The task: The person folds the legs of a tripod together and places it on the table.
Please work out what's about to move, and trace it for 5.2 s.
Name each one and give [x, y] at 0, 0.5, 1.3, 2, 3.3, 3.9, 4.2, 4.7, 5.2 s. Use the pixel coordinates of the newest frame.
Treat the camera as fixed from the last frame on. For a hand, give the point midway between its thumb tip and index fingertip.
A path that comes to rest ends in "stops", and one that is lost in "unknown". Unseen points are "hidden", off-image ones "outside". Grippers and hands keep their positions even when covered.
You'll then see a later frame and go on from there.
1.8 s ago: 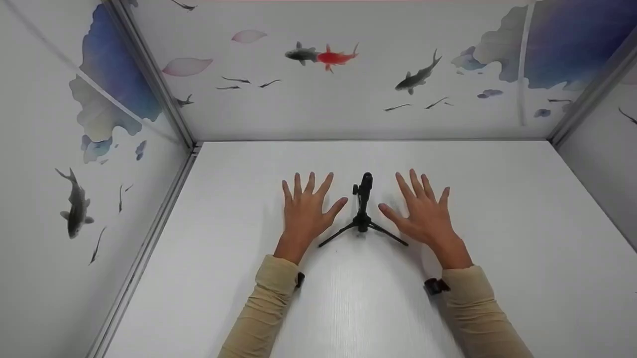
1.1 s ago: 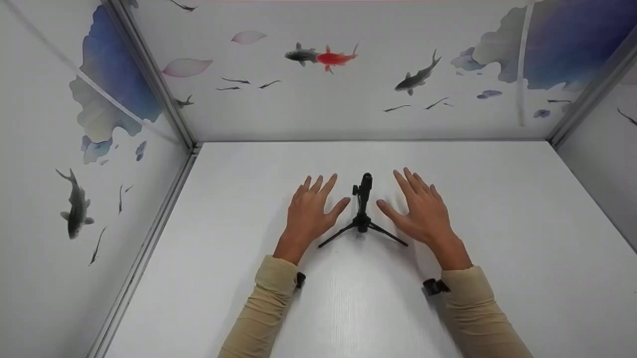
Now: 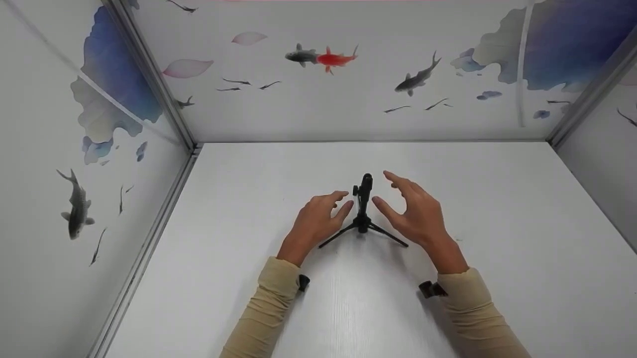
left hand: [355, 200] [359, 210] [362, 221] stops
right hand: [384, 189] [378, 193] [370, 199] stops

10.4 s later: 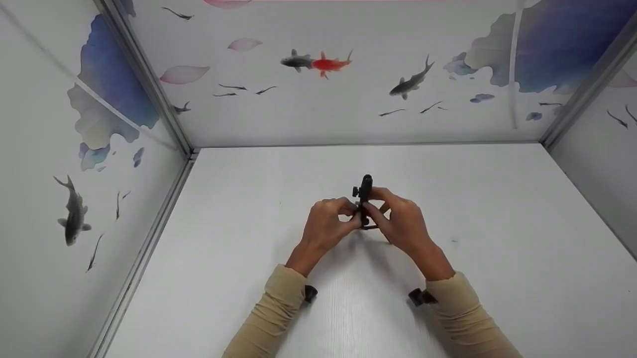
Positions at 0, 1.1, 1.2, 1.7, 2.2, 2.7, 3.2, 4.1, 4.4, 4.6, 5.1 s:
left hand: [363, 212] [364, 211] [364, 211] [364, 210] [364, 210] [364, 209] [364, 209] [365, 210] [364, 209] [360, 215] [359, 225]
right hand: [369, 200] [370, 200] [370, 200] [370, 200] [370, 199] [370, 199] [371, 200] [371, 200] [374, 195] [383, 200] [371, 226]

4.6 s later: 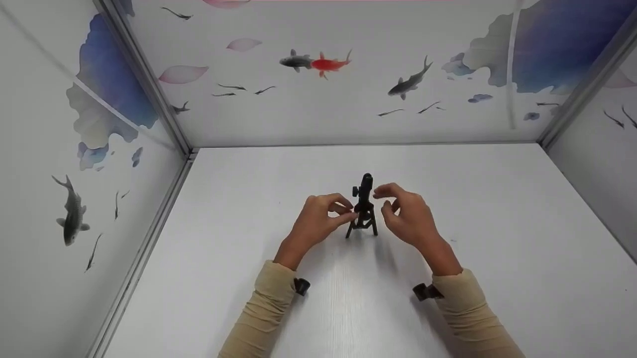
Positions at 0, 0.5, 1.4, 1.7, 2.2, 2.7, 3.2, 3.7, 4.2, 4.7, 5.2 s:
left hand: [359, 214] [358, 225] [361, 225] [360, 224] [363, 221] [363, 223] [363, 224] [364, 223] [361, 219] [360, 218] [365, 227]
right hand: [382, 200] [370, 225] [368, 224] [369, 224] [374, 230] [373, 228] [372, 230] [368, 226] [365, 232] [370, 230] [374, 222]

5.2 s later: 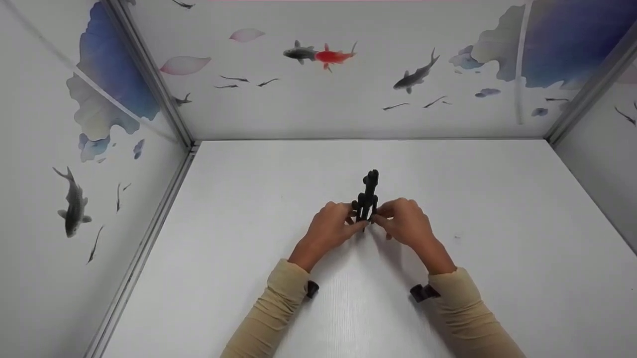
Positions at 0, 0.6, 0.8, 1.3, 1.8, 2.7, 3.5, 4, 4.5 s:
left hand: [368, 222] [368, 224] [368, 224] [369, 223] [370, 224] [362, 217] [367, 200] [373, 187] [375, 183]

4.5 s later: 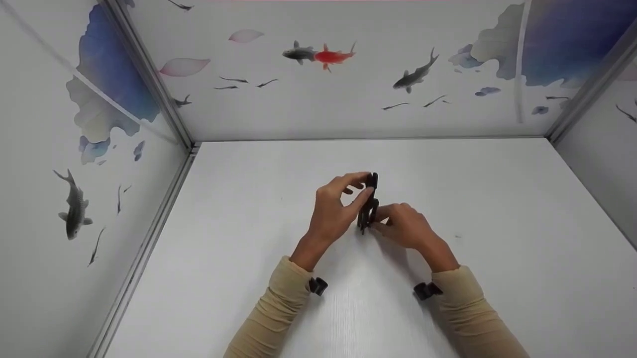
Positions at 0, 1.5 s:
left hand: [375, 183] [335, 209]
right hand: [375, 226] [398, 211]

